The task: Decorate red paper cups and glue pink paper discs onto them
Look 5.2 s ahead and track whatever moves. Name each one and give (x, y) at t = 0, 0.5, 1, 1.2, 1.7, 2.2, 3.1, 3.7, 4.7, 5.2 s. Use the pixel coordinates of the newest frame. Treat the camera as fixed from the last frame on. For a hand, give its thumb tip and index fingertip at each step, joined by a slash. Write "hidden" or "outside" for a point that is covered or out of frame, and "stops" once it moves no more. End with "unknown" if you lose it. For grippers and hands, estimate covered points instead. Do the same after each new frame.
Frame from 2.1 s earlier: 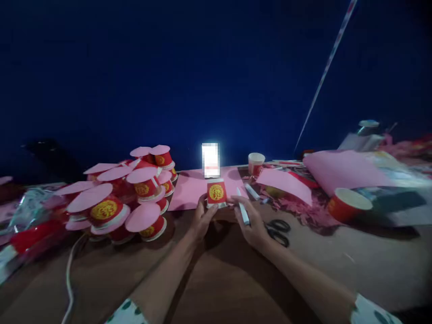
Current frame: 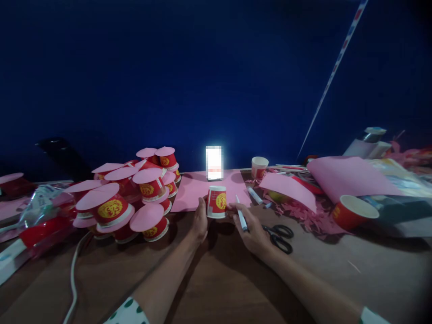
white marker pen: (241, 216) (250, 215) (239, 229) (242, 227) (241, 226) (241, 226) (240, 226) (240, 226) (241, 226) (244, 224)
left hand: (202, 196)/(215, 194) (201, 197)/(217, 196) (204, 199)/(217, 199) (204, 199)/(218, 201) stops
right hand: (235, 215)/(229, 203) (244, 214)/(238, 201) (235, 227)/(226, 220) (235, 225)/(228, 219) (235, 225)/(228, 220) (234, 224)/(228, 220) (234, 224)/(227, 220) (234, 224)/(228, 221) (236, 223)/(229, 222) (237, 222)/(231, 220)

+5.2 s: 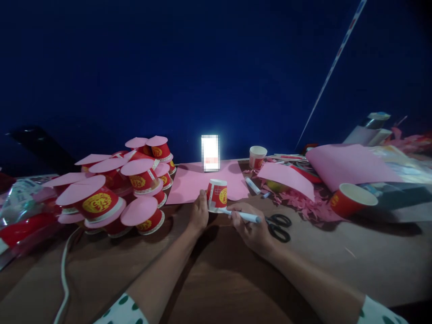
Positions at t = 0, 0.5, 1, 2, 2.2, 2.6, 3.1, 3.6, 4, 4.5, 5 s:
left hand: (203, 190)/(217, 193) (204, 190)/(217, 195) (216, 195)/(216, 192) (217, 196)/(217, 193) (216, 196)/(217, 193) (216, 194)/(217, 192) (217, 195)/(217, 192) (216, 195)/(217, 192) (217, 194)/(218, 193) (217, 194)/(219, 193) (213, 193)/(215, 191)

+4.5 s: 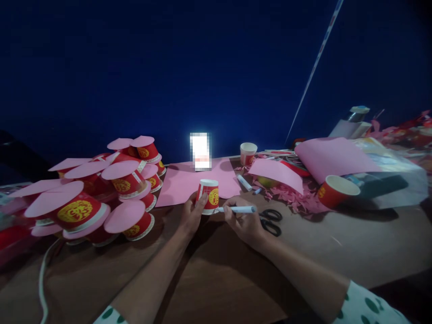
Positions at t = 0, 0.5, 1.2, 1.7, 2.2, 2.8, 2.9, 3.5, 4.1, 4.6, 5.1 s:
left hand: (207, 194)/(210, 193) (203, 193)/(205, 190) (194, 190)/(205, 190) (203, 193)/(208, 192) (204, 193)/(208, 192) stops

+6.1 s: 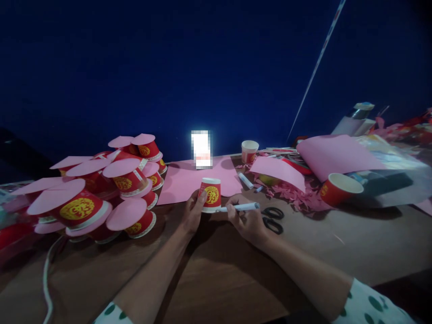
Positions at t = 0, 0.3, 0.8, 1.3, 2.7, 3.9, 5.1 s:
left hand: (207, 193)/(210, 191) (206, 192)/(210, 191) (211, 197)/(210, 191) (211, 197)/(210, 191) (199, 188)/(205, 186) stops
right hand: (229, 207)/(229, 211) (228, 208)/(227, 211) (230, 207)/(228, 210) (230, 205)/(230, 209) (228, 203)/(221, 197) (231, 206)/(225, 196) (231, 205)/(229, 205)

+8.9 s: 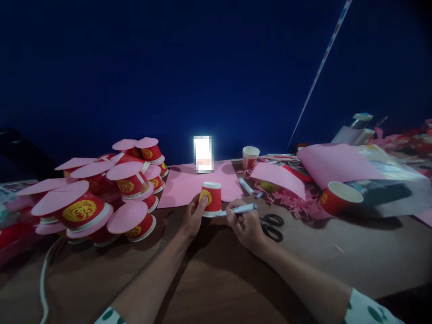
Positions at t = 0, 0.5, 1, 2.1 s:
white marker pen: (239, 210) (238, 211) (241, 209) (232, 216)
left hand: (207, 197)/(212, 196) (208, 198)/(210, 196) (208, 199)/(211, 197) (194, 191)/(205, 190)
right hand: (229, 211)/(227, 214) (228, 212)/(227, 216) (231, 210)/(229, 215) (226, 213)/(218, 207)

